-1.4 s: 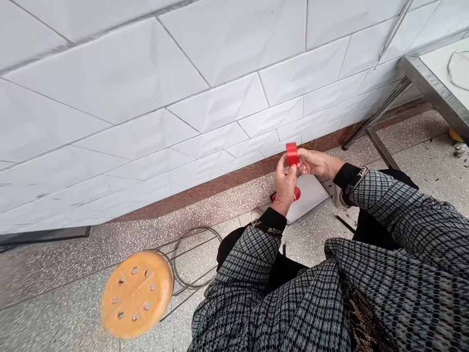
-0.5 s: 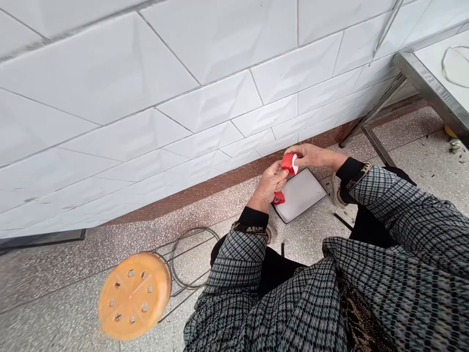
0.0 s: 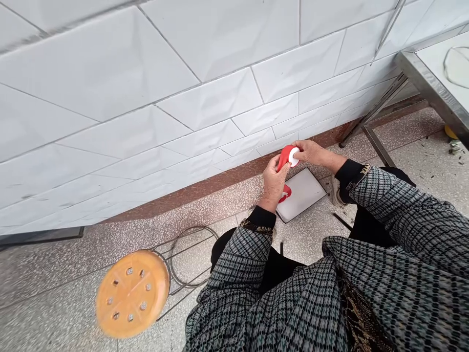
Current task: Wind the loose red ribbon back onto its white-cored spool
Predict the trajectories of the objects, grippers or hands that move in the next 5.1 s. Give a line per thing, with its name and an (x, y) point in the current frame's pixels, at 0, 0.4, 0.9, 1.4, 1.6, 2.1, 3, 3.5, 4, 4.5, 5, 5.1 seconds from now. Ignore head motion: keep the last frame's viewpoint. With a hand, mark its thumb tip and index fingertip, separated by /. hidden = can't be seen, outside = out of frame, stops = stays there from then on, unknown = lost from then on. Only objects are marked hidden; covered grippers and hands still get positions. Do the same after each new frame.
red ribbon spool with white core: (290, 156) (292, 152) (290, 151) (290, 153) (289, 155) (291, 147) (290, 150) (291, 153) (289, 156) (292, 147) (291, 151) (291, 151)
left hand: (290, 160)/(283, 155) (288, 155)/(283, 168) (290, 155)/(288, 169) (294, 161)/(288, 153) (294, 163)/(288, 155) (291, 159)/(285, 159) (293, 159)/(287, 170) (293, 164)/(286, 156) (294, 162)/(287, 157) (290, 156)/(284, 163) (294, 158)/(288, 168) (294, 159)/(288, 168)
right hand: (295, 157)/(289, 153) (294, 156)/(288, 150) (288, 154)/(285, 154) (286, 158)/(286, 158) (284, 158)/(283, 160) (295, 150)/(286, 141) (286, 156)/(288, 155) (289, 156)/(283, 155) (286, 160)/(283, 155) (294, 151)/(291, 150) (287, 155)/(288, 156) (287, 155)/(287, 156)

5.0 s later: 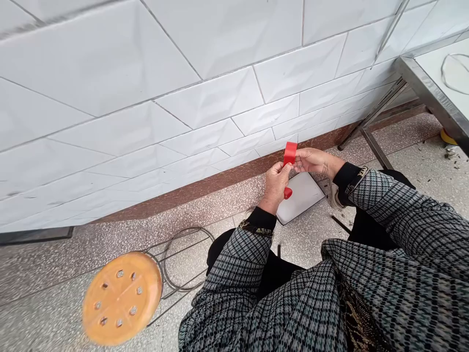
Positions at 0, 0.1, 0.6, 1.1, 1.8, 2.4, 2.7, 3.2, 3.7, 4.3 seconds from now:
left hand: (294, 159)/(287, 170) (293, 160)/(287, 170) (291, 164)/(286, 154) (295, 166)/(289, 158) (290, 158)/(286, 166) (293, 158)/(290, 170) (291, 162)/(285, 156) (293, 161)/(288, 158) stops
right hand: (286, 157)/(287, 157) (286, 157)/(287, 158) (286, 157)/(285, 159) (286, 161)/(286, 165) (297, 150)/(295, 153) (287, 155)/(286, 157) (285, 156)/(287, 157) (285, 161)/(285, 158) (291, 160)/(293, 159) (296, 161)/(290, 155)

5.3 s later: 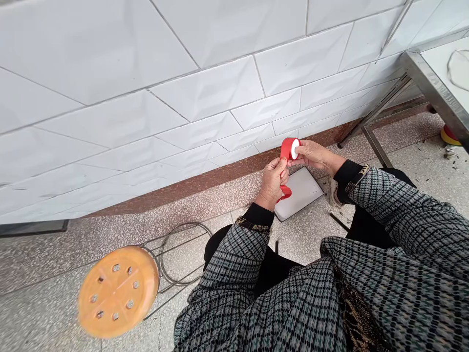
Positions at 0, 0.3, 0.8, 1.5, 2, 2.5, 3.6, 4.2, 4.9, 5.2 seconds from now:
red ribbon spool with white core: (290, 149) (288, 150) (288, 151) (288, 154) (293, 147) (291, 145) (293, 151) (299, 158) (305, 146) (305, 147)
left hand: (288, 152)/(287, 167) (290, 151)/(288, 168) (292, 152)/(286, 152) (290, 154)/(284, 159) (290, 152)/(284, 164) (292, 152)/(289, 164) unknown
right hand: (291, 155)/(286, 149) (288, 159)/(286, 154) (284, 156)/(284, 154) (292, 158)/(284, 149) (296, 150)/(290, 142) (287, 151)/(288, 153) (291, 155)/(292, 154) (300, 158)/(295, 155) (304, 150)/(304, 152) (302, 150)/(301, 154)

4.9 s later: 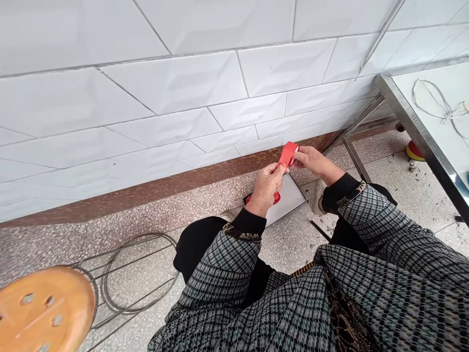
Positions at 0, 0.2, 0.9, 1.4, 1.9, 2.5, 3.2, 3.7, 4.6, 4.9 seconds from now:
red ribbon spool with white core: (289, 154) (289, 154) (289, 156) (285, 163) (284, 160) (284, 159) (284, 159) (286, 161) (279, 165) (279, 160)
left hand: (290, 161)/(286, 173) (290, 162)/(288, 174) (287, 168)/(282, 156) (287, 174)/(282, 160) (284, 169)/(276, 164) (285, 167)/(283, 177) (285, 169)/(283, 183) (281, 174)/(279, 160) (282, 176)/(279, 168) (279, 167)/(274, 164)
right hand: (288, 157)/(288, 160) (286, 157)/(285, 161) (281, 159)/(282, 161) (279, 166)/(280, 163) (283, 164)/(282, 161) (283, 163)/(282, 164) (274, 161)/(280, 166) (275, 165)/(279, 167) (282, 170)/(271, 159) (279, 164)/(273, 151)

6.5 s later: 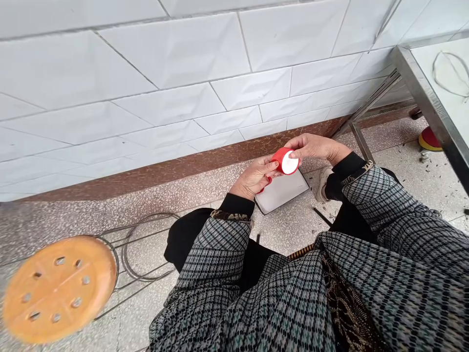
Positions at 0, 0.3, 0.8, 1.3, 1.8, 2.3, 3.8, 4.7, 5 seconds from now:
red ribbon spool with white core: (287, 160) (288, 153) (292, 144) (283, 150) (285, 157) (293, 136) (290, 137) (289, 151) (281, 145)
left hand: (281, 162)/(276, 166) (278, 152)/(276, 160) (284, 151)/(282, 141) (277, 144)/(271, 157) (282, 147)/(279, 166) (285, 159)/(288, 162) (282, 156)/(277, 156) (283, 139)/(283, 155) (270, 134)/(283, 149)
right hand: (286, 160)/(280, 156) (284, 151)/(283, 150) (285, 140)/(290, 140) (279, 139)/(283, 148) (284, 166)/(281, 158) (290, 143)/(292, 140) (286, 141)/(290, 141) (284, 157)/(289, 150) (279, 147)/(276, 143)

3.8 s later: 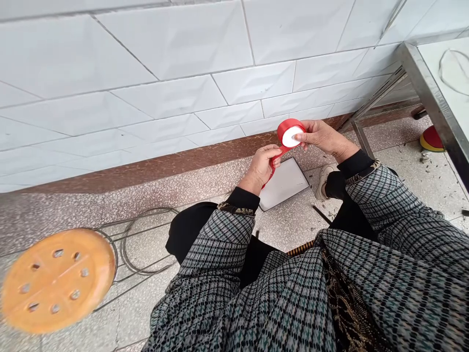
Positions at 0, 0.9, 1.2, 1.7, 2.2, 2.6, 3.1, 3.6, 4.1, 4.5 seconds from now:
red ribbon spool with white core: (292, 134) (290, 148) (283, 142) (288, 140) (288, 148) (289, 148) (286, 151) (286, 150) (290, 143) (293, 143)
left hand: (283, 153)/(278, 153) (284, 135)/(284, 152) (272, 130)/(284, 146) (286, 150)/(281, 152) (282, 134)/(281, 152) (291, 153)/(287, 149) (286, 145)/(278, 155) (278, 132)/(283, 151) (283, 154)/(282, 136) (276, 150)/(278, 128)
right hand: (288, 138)/(292, 138) (285, 153)/(290, 147) (281, 144)/(278, 140) (284, 146)/(283, 142) (287, 153)/(289, 148) (288, 152)/(289, 148) (294, 160)/(278, 147) (285, 152)/(284, 149) (286, 132)/(295, 145) (286, 135)/(297, 145)

